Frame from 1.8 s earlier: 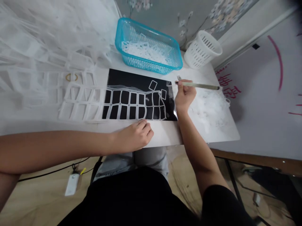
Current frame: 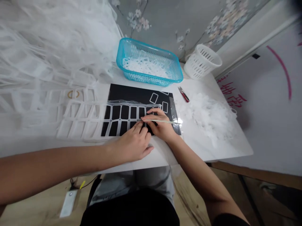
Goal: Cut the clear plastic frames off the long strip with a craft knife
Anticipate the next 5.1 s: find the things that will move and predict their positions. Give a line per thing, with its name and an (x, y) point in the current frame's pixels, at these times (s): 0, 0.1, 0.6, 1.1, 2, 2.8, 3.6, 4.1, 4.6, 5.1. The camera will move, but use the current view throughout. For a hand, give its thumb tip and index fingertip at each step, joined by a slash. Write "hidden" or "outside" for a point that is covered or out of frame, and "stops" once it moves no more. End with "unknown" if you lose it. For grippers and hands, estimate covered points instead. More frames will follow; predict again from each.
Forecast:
craft knife with long pale handle: (161, 121) (159, 124) (162, 113) (162, 112) (162, 113) (178, 106) hidden hidden hidden hidden
small clear plastic frame: hidden hidden hidden hidden (142, 113) (155, 107) hidden hidden hidden hidden
right hand: (147, 119)/(141, 120) (146, 119)/(141, 120) (145, 118)/(142, 118) (145, 118)/(142, 117) (146, 118)/(142, 117) (167, 99)/(161, 98) unknown

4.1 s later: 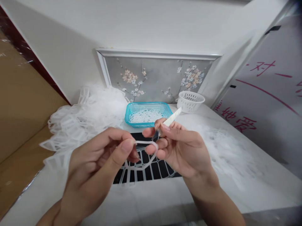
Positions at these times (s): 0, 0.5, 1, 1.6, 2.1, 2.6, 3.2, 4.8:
craft knife with long pale handle: (168, 122) (185, 125) (219, 140) (189, 124) (206, 116) (178, 147) (189, 132) (184, 144)
long strip of clear plastic frames: (144, 166) (144, 166) (144, 166) (144, 166) (144, 166) (144, 166) (144, 166) (141, 160)
small clear plastic frame: (155, 139) (155, 139) (155, 139) (155, 139) (155, 139) (159, 138) (162, 132) hidden
small clear plastic frame: (167, 145) (167, 145) (167, 145) (167, 145) (167, 145) (167, 145) (174, 123) hidden
small clear plastic frame: (145, 151) (142, 148) (142, 149) (143, 147) (158, 126) hidden hidden hidden
left hand: (131, 138)/(134, 145) (126, 147)/(133, 147) (126, 149)/(133, 148) (128, 139)/(133, 148) (152, 130)/(152, 130) (159, 138)/(156, 138) (161, 132)/(160, 130) unknown
right hand: (160, 125)/(157, 129) (162, 136)/(160, 139) (165, 150)/(165, 150) (159, 132)/(156, 135) (182, 118)/(181, 119) (171, 142)/(169, 140) (179, 120)/(176, 121) (177, 142)/(183, 141)

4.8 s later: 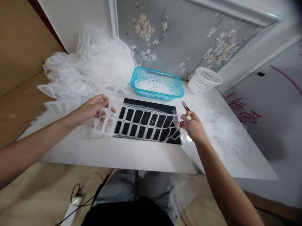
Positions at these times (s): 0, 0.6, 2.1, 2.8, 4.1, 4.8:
craft knife with long pale handle: (188, 118) (176, 113) (176, 121) (197, 110) (184, 130) (182, 142)
long strip of clear plastic frames: (142, 124) (146, 121) (146, 121) (148, 119) stops
small clear plastic frame: hidden hidden (157, 113) (172, 105) (170, 112) (170, 112)
right hand: (181, 115)/(187, 116) (164, 105)/(161, 111) (160, 119)/(158, 120) (184, 101)/(182, 103) (168, 132)/(166, 132) (168, 135)/(164, 136)

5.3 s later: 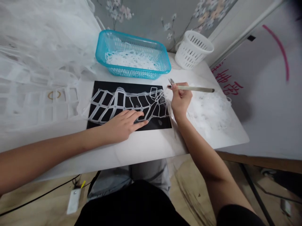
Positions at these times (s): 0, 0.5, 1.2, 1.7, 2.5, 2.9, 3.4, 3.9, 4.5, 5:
craft knife with long pale handle: (191, 89) (191, 92) (162, 117) (165, 117) (164, 122) (204, 85) (156, 116) (154, 118) (156, 121) (154, 133)
small clear plastic frame: (160, 95) (161, 93) (152, 96) stops
left hand: (130, 124)/(147, 121) (130, 124)/(145, 122) (130, 127)/(136, 124) (131, 126)/(136, 124) (134, 127)/(138, 124) (131, 127)/(140, 123) (127, 133)/(133, 127) (128, 132)/(133, 126) (127, 131)/(130, 130) (129, 140)/(133, 126)
right hand: (174, 85)/(170, 86) (173, 89)/(170, 90) (144, 120)/(142, 120) (145, 121)/(143, 120) (148, 115)/(143, 116) (180, 79)/(176, 79) (136, 121)/(135, 121) (136, 122)/(136, 122) (137, 124)/(135, 124) (139, 121)/(134, 122)

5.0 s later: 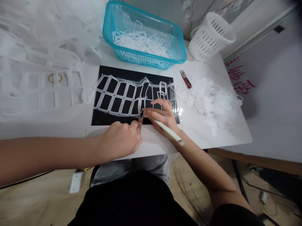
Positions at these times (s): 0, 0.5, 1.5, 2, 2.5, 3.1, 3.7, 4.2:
craft knife with long pale handle: (164, 127) (238, 75) (200, 88) (205, 87) (202, 89) (191, 104) (188, 79) (152, 87)
long strip of clear plastic frames: (133, 99) (133, 99) (133, 99) (133, 99) (138, 102) (139, 100) (136, 100) (133, 98)
small clear plastic frame: (161, 96) (161, 96) (167, 93) (172, 59) hidden hidden hidden hidden
small clear plastic frame: (163, 88) (163, 88) (173, 87) (186, 50) hidden hidden hidden hidden
left hand: (137, 133)/(141, 118) (135, 129)/(141, 118) (163, 94)/(161, 93) (185, 46)/(176, 48) (127, 36)/(121, 29) (107, 77)/(105, 80) (100, 87)/(93, 76) (110, 110)/(120, 104)
right hand: (149, 114)/(143, 115) (205, 68)/(198, 62) (186, 87)/(178, 91) (190, 85)/(180, 89) (189, 86)/(182, 84) (183, 92)/(183, 94) (175, 61)/(157, 66) (130, 91)/(125, 90)

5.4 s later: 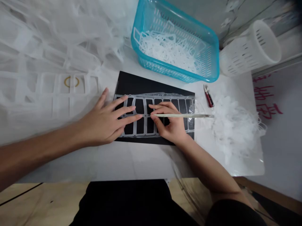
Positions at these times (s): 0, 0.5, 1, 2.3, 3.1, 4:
craft knife with long pale handle: (180, 116) (169, 128) (168, 118) (179, 110) (172, 119) hidden
left hand: (128, 125)/(141, 117) (139, 135)/(146, 117) (140, 139)/(147, 117) (139, 136)/(147, 117) (152, 136)/(147, 116) (150, 134)/(147, 115)
right hand: (153, 116)/(150, 116) (152, 116)/(147, 116) (149, 114)/(144, 114) (154, 115)/(151, 112) (154, 115)/(150, 116) unknown

